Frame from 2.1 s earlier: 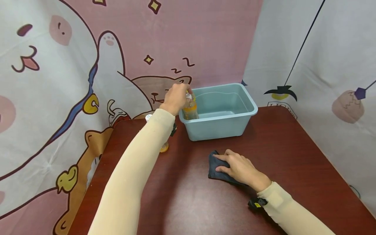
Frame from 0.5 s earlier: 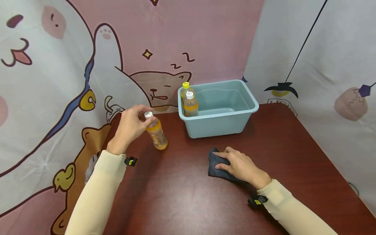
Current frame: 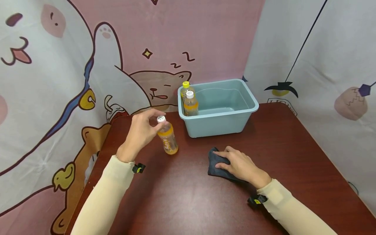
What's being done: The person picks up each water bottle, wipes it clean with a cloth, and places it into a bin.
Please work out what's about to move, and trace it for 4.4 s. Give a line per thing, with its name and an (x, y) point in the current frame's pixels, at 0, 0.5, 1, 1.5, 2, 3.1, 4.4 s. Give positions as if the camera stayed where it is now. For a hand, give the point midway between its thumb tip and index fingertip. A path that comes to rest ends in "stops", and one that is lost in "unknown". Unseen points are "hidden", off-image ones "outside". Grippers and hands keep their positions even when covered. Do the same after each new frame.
white-capped bottle with orange label: (167, 136) (185, 143) (193, 147) (193, 147) (194, 148) stops
dark gray cloth: (221, 166) (221, 166) (221, 165) (218, 150) (212, 155) (212, 155) (213, 164)
left hand: (170, 120) (190, 127) (199, 132) (199, 132) (200, 132) stops
right hand: (219, 160) (219, 160) (219, 160) (215, 139) (208, 146) (208, 144) (207, 159)

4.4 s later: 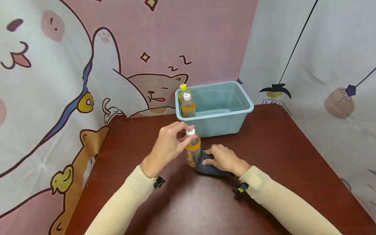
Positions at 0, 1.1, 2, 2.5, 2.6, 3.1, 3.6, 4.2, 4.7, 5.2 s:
dark gray cloth: (210, 164) (209, 148) (212, 160) (207, 148) (208, 149) (211, 164) (214, 164) (215, 146) (204, 144) (208, 157)
right hand: (205, 159) (204, 138) (205, 150) (203, 138) (203, 139) (206, 157) (209, 155) (213, 136) (201, 132) (203, 146)

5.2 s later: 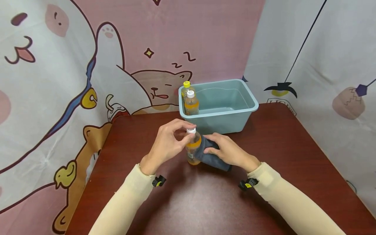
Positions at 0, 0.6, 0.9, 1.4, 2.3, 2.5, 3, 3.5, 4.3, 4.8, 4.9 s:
dark gray cloth: (211, 155) (213, 162) (211, 157) (209, 146) (210, 157) (211, 161) (210, 160) (209, 148) (214, 142) (208, 143) (208, 145)
right hand: (206, 145) (208, 151) (207, 146) (206, 135) (206, 146) (206, 150) (206, 148) (206, 138) (213, 130) (206, 132) (205, 134)

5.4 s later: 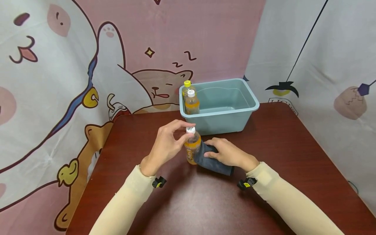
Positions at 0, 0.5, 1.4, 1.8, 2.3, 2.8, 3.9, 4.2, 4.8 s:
white-capped bottle with orange label: (193, 147) (193, 147) (192, 147) (193, 147) (193, 147) (193, 147) (195, 147) (194, 140) (194, 107)
dark gray cloth: (212, 160) (213, 163) (208, 146) (210, 154) (211, 164) (210, 155) (220, 144) (224, 147) (230, 153)
left hand: (198, 131) (198, 131) (198, 131) (198, 132) (199, 132) (198, 132) (201, 129) (198, 122) (188, 82)
right hand: (208, 149) (208, 151) (204, 134) (207, 142) (208, 153) (207, 141) (218, 131) (224, 134) (228, 139)

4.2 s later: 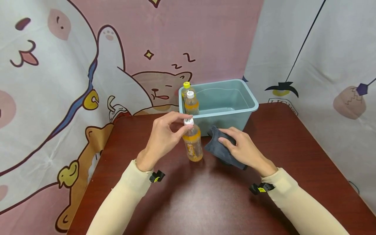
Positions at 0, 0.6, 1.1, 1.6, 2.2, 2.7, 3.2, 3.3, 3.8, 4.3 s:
white-capped bottle with orange label: (193, 141) (192, 108) (202, 86) (207, 88) (207, 102) (206, 105) stops
dark gray cloth: (223, 148) (229, 154) (229, 155) (231, 155) (233, 156) (233, 156) (238, 154) (239, 153) (247, 147) (254, 147)
left hand: (196, 123) (186, 83) (199, 63) (211, 68) (216, 88) (214, 95) (212, 95) (210, 95) (189, 104) (172, 122)
right hand: (223, 135) (227, 140) (228, 141) (229, 142) (230, 144) (231, 144) (236, 141) (238, 140) (249, 135) (261, 136)

